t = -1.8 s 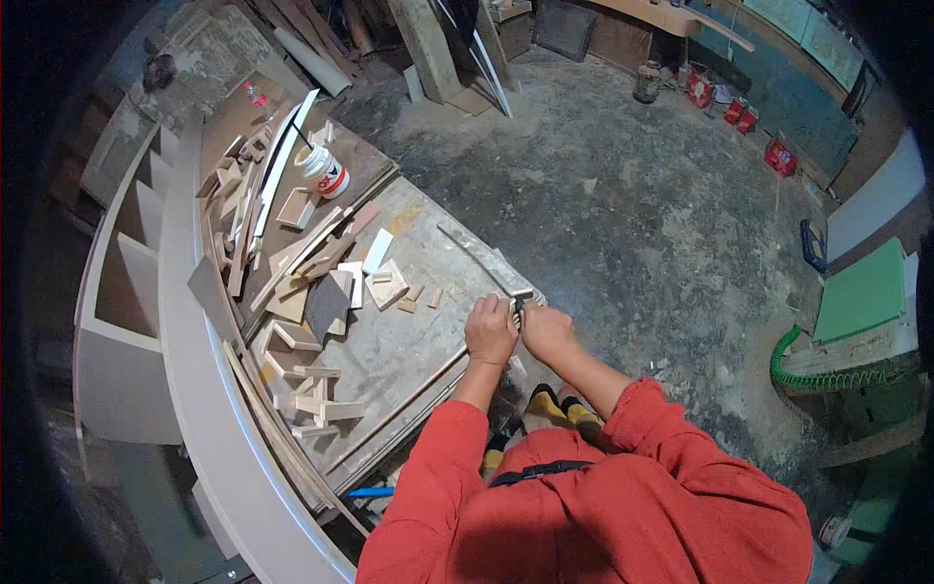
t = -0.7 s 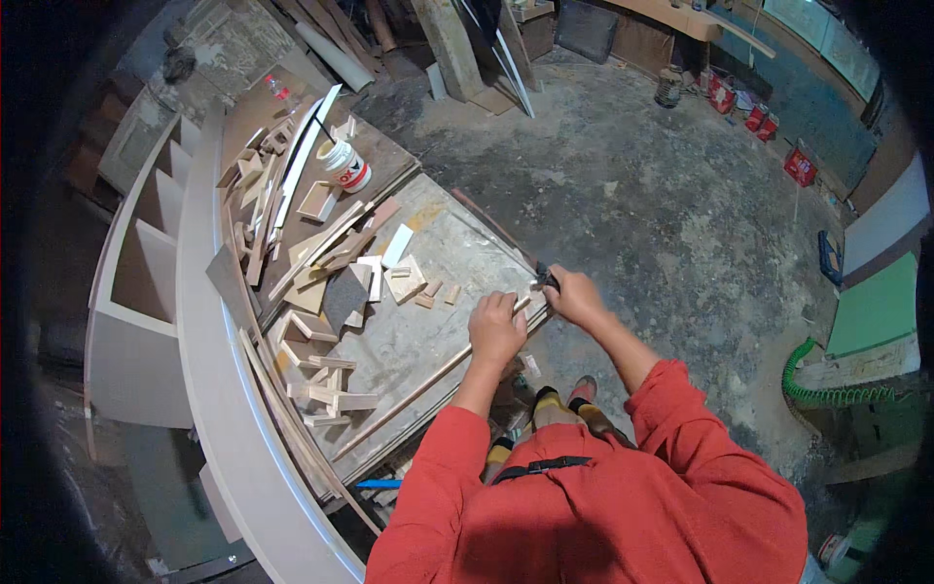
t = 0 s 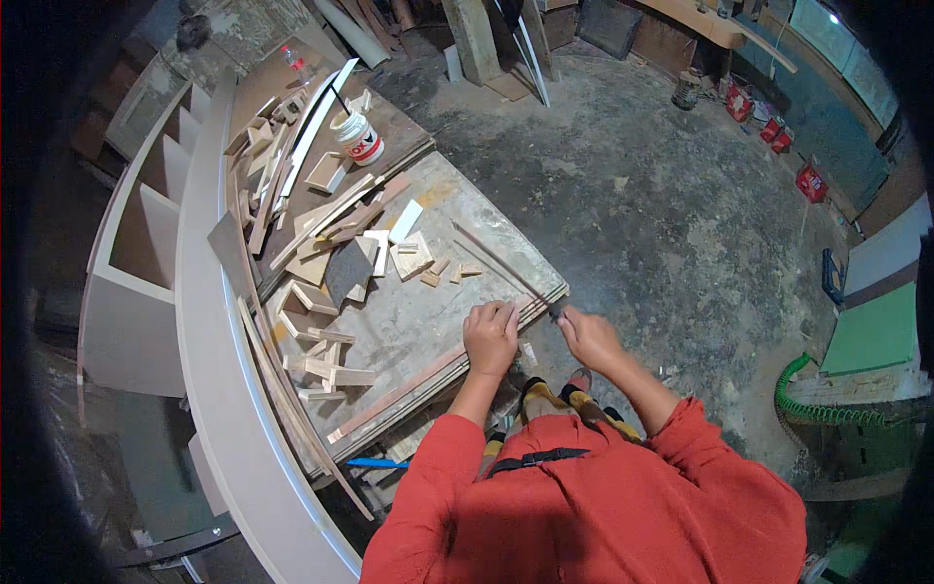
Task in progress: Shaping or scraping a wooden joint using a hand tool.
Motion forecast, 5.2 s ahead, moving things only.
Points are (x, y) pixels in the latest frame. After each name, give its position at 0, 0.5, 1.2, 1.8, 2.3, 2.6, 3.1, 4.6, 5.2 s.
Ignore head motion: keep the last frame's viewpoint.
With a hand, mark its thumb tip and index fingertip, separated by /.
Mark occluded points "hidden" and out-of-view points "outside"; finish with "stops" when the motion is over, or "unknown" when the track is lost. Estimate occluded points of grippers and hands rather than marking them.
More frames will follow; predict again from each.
long thin wooden strip: (430, 369) (447, 359) stops
left hand: (515, 316)/(512, 306) (535, 308)/(530, 299) (534, 308)/(532, 298) (534, 307)/(533, 297) (534, 305)/(534, 295) (532, 301)/(529, 297) (526, 297)/(523, 295) (522, 297)/(520, 297) (529, 303)/(528, 297)

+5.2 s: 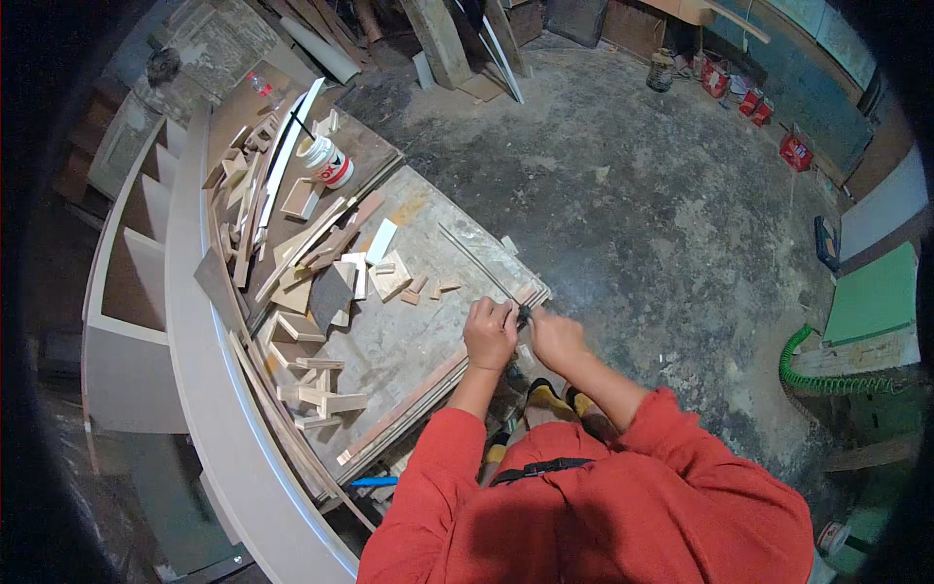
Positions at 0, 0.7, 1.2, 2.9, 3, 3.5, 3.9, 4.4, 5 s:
narrow hand saw with black handle: (495, 280) (510, 295) (500, 280) (505, 289) (502, 284) (497, 277) (502, 285) (499, 284) (505, 289)
right hand: (536, 323)/(542, 321) (550, 344)/(560, 341) (536, 327)/(544, 324) (547, 337)/(551, 331) (543, 330)/(547, 324) (538, 321)/(544, 318) (537, 325)/(548, 325) stops

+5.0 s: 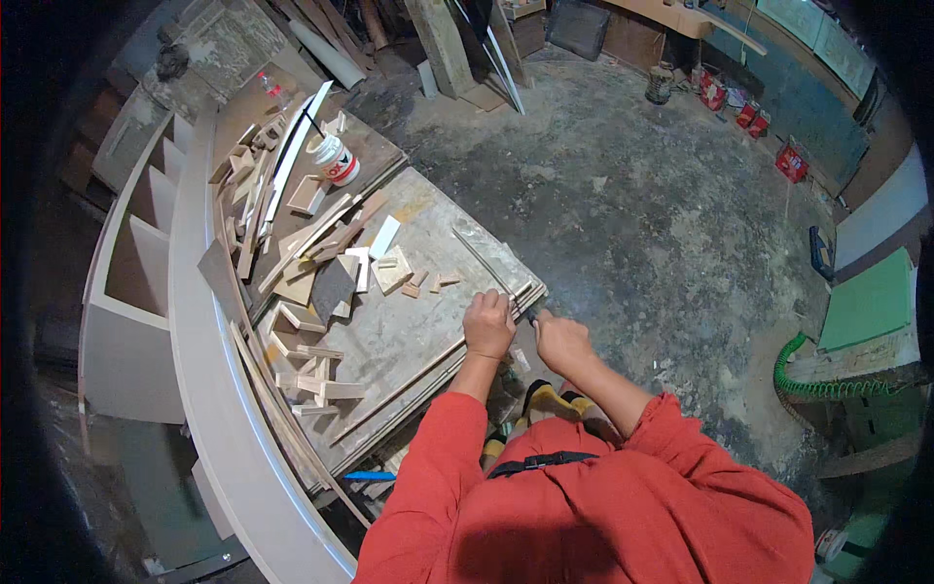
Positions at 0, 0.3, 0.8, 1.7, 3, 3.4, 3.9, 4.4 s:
narrow hand saw with black handle: (502, 285) (491, 275) (492, 273) (486, 252) (522, 257) (522, 314) (519, 319) (515, 320)
long thin wooden strip: (432, 365) (430, 363) (429, 363) (418, 375) (418, 384) (422, 378) (431, 370) (431, 370)
small wooden offcut: hidden hidden hidden (524, 280) (445, 308) stops
left hand: (508, 306)/(506, 304) (505, 304)/(503, 300) (508, 301)/(504, 299) (487, 323)/(483, 311) (468, 352)/(464, 337) (473, 344)/(467, 332) (501, 315)/(497, 307) (500, 315)/(495, 308)
right hand: (533, 322)/(543, 324) (523, 311)/(533, 313) (525, 311)/(533, 314) (533, 283)/(531, 271) (572, 281)/(576, 284) (572, 348)/(579, 350) (561, 366)/(566, 359) (556, 369)/(562, 363)

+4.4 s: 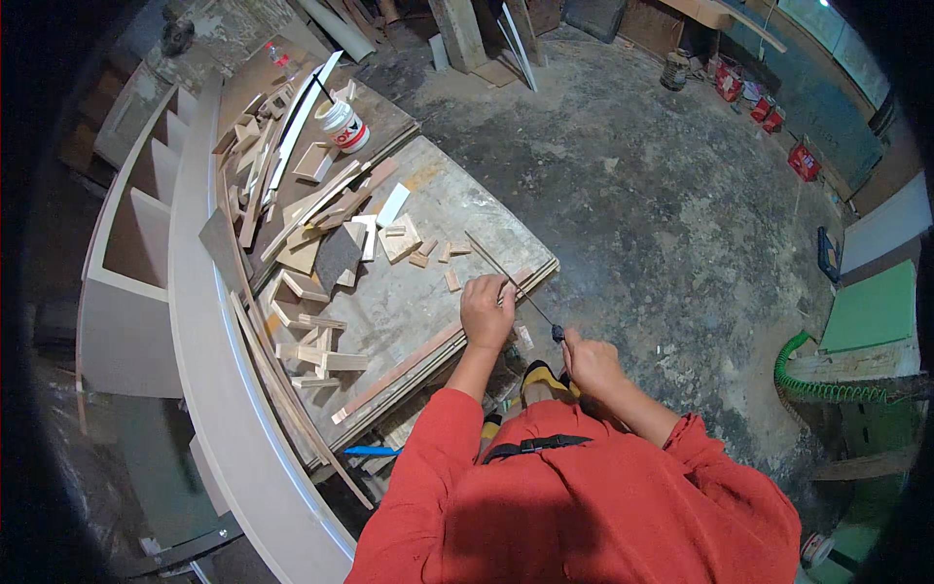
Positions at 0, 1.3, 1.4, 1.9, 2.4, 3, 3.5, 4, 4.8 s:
narrow hand saw with black handle: (524, 295) (496, 252) (495, 253) (506, 266) (511, 275) (514, 274) (513, 274) (512, 269) (493, 246)
right hand: (564, 346)/(571, 341) (527, 298)/(538, 299) (527, 297)/(537, 298) (538, 312)/(550, 314) (542, 316)/(552, 318) (551, 323)/(560, 321) (559, 332)/(545, 301) (557, 332)/(540, 299) (534, 304)/(516, 269)

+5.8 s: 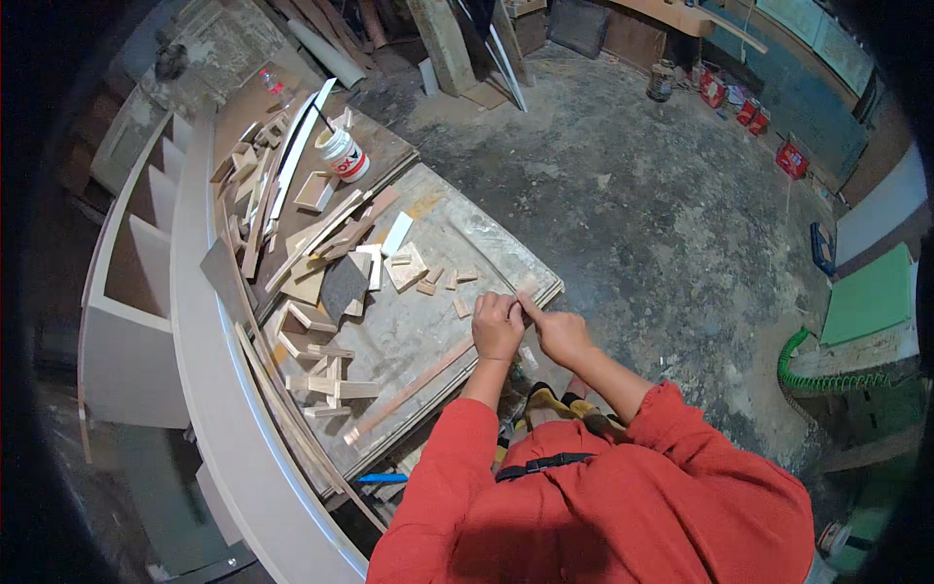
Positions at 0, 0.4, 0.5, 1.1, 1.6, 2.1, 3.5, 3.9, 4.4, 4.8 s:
narrow hand saw with black handle: (501, 276) (508, 270) (512, 280) (515, 291) (507, 275) (500, 269) (502, 272) (506, 275) (520, 290) (517, 289)
right hand: (544, 330)/(523, 295) (547, 327)/(528, 293) (555, 338)/(536, 302) (564, 351)/(542, 314) (552, 334)/(531, 299) (544, 329)/(525, 291) (545, 326)/(527, 295) (547, 325)/(528, 295) (563, 341)/(550, 310) (561, 332)/(561, 320)

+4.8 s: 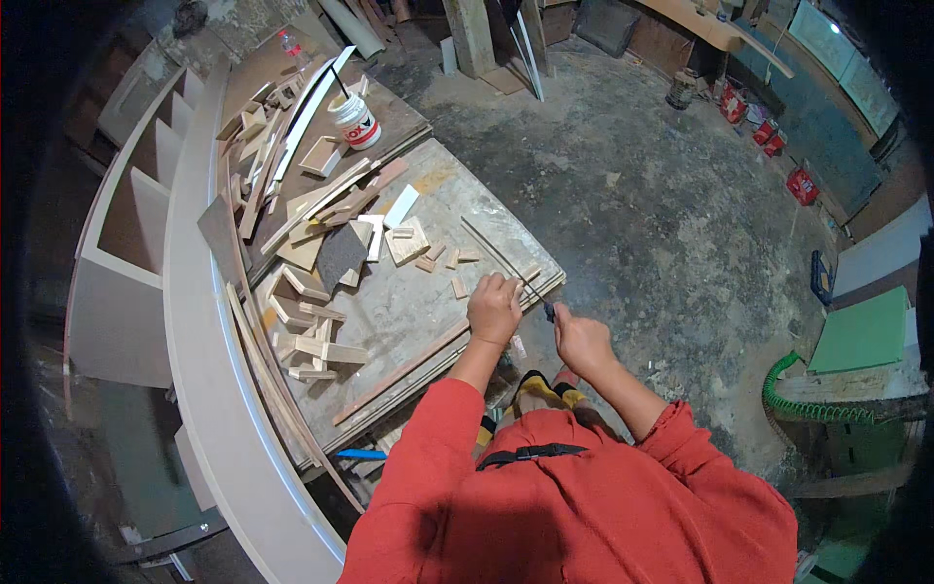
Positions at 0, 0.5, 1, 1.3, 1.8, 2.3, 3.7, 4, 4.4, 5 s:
narrow hand saw with black handle: (518, 274) (510, 264) (497, 251) (513, 273) (505, 262) (502, 253) (506, 263) (522, 274) (519, 262) (519, 278)
left hand: (517, 291)/(517, 283) (518, 291)/(518, 287) (517, 287)/(514, 284) (519, 292)/(516, 289) (517, 289)/(514, 287) (513, 287)/(513, 285) (517, 294)/(514, 292) (518, 295)/(516, 292) (517, 292)/(514, 289) (490, 313)/(489, 304)
right hand: (557, 323)/(559, 311) (549, 312)/(552, 308) (535, 297)/(542, 294) (551, 318)/(555, 314) (543, 308)/(547, 307) (534, 298)/(538, 295) (543, 316)/(547, 314) (537, 322)/(542, 320) (544, 310)/(551, 310) (550, 323)/(557, 319)

